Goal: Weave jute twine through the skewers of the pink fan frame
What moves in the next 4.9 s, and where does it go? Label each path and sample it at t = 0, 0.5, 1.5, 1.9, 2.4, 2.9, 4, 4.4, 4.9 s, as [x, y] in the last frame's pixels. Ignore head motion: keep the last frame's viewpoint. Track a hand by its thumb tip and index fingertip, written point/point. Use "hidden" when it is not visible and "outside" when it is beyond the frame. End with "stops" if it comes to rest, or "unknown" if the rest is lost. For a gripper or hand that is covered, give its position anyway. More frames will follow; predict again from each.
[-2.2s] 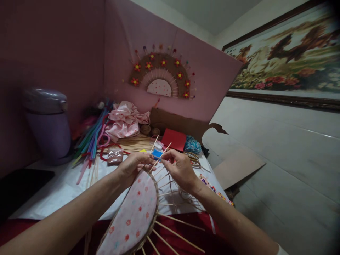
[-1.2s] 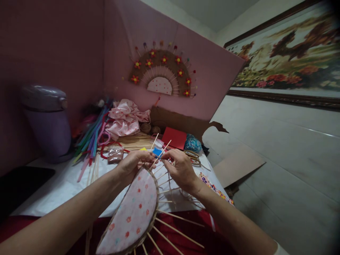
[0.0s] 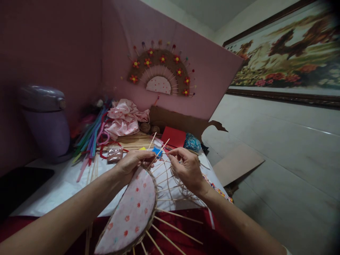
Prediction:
jute twine: [171, 175] [173, 174] [175, 174] [176, 174] [178, 175] [177, 177] [177, 173] [178, 173] [185, 176]
left hand: [157, 155]/[157, 158] [157, 155]/[157, 157] [156, 155]/[156, 158] [159, 161]/[159, 158] [160, 166]/[161, 160] [160, 170]/[162, 161] [162, 170]/[166, 161] [162, 170]/[166, 161] [161, 169]/[163, 159]
right hand: [171, 156]/[168, 159] [165, 168]/[167, 167] [170, 165]/[169, 166] [170, 166]/[169, 168] [173, 167]/[171, 169] [175, 168]/[174, 170] [177, 169]/[172, 168] [178, 168]/[175, 168] [184, 175]/[180, 173]

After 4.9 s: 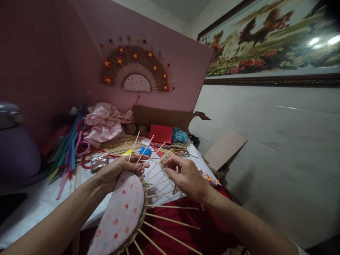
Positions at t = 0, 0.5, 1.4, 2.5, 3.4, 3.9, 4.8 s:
pink fan frame with skewers: [126, 208] [126, 207] [125, 207] [121, 199] [122, 202] [123, 201] hidden
floral hot glue gun: [208, 178] [208, 178] [208, 178] [208, 178] [208, 178] [208, 178] [198, 174]
jute twine: [168, 169] [170, 172] [174, 172] [168, 173] [170, 174] [170, 175] [174, 175]
left hand: [144, 168]/[147, 158] [143, 168]/[147, 159] [141, 166]/[146, 155] [128, 157]/[135, 146] [132, 159]/[135, 149] [132, 160]/[136, 149] unknown
right hand: [168, 169]/[163, 168] [172, 167]/[165, 168] [183, 152]/[182, 153] [172, 183]/[173, 185] [178, 178]/[179, 182] [177, 179]/[175, 183] [193, 183]/[200, 183]

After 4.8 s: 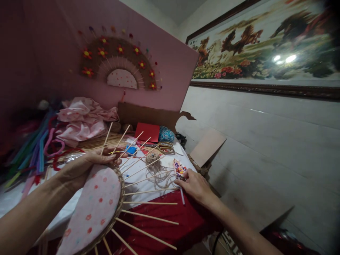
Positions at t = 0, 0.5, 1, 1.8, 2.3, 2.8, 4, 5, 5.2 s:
floral hot glue gun: [181, 171] [182, 170] [181, 170] [184, 161] [189, 162] [184, 168] [153, 161] stops
right hand: [177, 180]/[184, 180] [185, 174]/[188, 180] [186, 176]/[180, 168] [185, 166]/[185, 163] [184, 164]/[183, 166] [177, 170]/[177, 174] [149, 165]/[155, 185] [146, 167]/[153, 187] [146, 167]/[154, 185]

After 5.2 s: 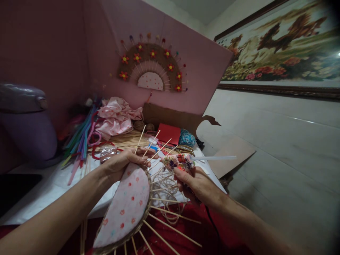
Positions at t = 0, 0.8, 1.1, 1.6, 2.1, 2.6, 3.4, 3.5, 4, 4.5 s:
floral hot glue gun: [182, 166] [182, 166] [181, 165] [183, 165] [189, 160] [237, 141] [208, 181] stops
right hand: [175, 168]/[181, 188] [174, 168]/[181, 189] [175, 168]/[181, 189] [176, 167]/[181, 187] [184, 160]/[179, 174] [227, 145]/[212, 146] [202, 165]/[199, 165] [191, 167]/[186, 166] [165, 162]/[166, 162] [166, 159]/[163, 160]

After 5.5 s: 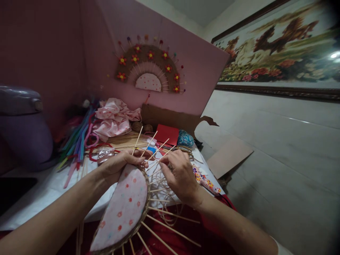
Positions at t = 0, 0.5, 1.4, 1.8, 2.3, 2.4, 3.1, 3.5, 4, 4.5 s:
left hand: [147, 162]/[152, 154] [147, 161]/[152, 153] [147, 162]/[151, 155] [148, 152]/[151, 154] [148, 147]/[149, 157] [148, 147]/[149, 158] [149, 153]/[147, 156] [148, 153]/[147, 156] [145, 146]/[146, 155] [145, 147]/[146, 156]

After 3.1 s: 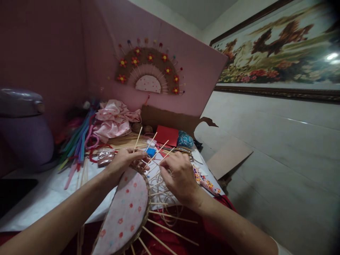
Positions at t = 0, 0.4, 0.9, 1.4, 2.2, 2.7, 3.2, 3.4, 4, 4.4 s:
pink fan frame with skewers: [131, 206] [131, 206] [132, 206] [132, 206] [132, 207] [130, 202] [126, 205] [128, 206] [137, 195] [137, 189]
jute twine: [165, 193] [164, 193] [165, 192] [165, 193] [165, 193] [169, 187] [169, 191] [167, 189] [170, 186] [168, 184]
left hand: [149, 154]/[147, 157] [148, 154]/[147, 157] [145, 147]/[146, 156] [145, 148]/[146, 157] [151, 155]/[149, 156] [142, 151]/[143, 149] [143, 151]/[145, 150] [146, 153]/[147, 152] [146, 168]/[149, 160] [143, 159]/[146, 153]
right hand: [162, 166]/[162, 169] [163, 166]/[162, 169] [162, 166]/[162, 169] [163, 166]/[162, 169] [163, 166]/[162, 168] [187, 151]/[184, 154] [176, 158]/[168, 159] [175, 155]/[168, 160] [185, 151]/[173, 158] [173, 161]/[172, 165]

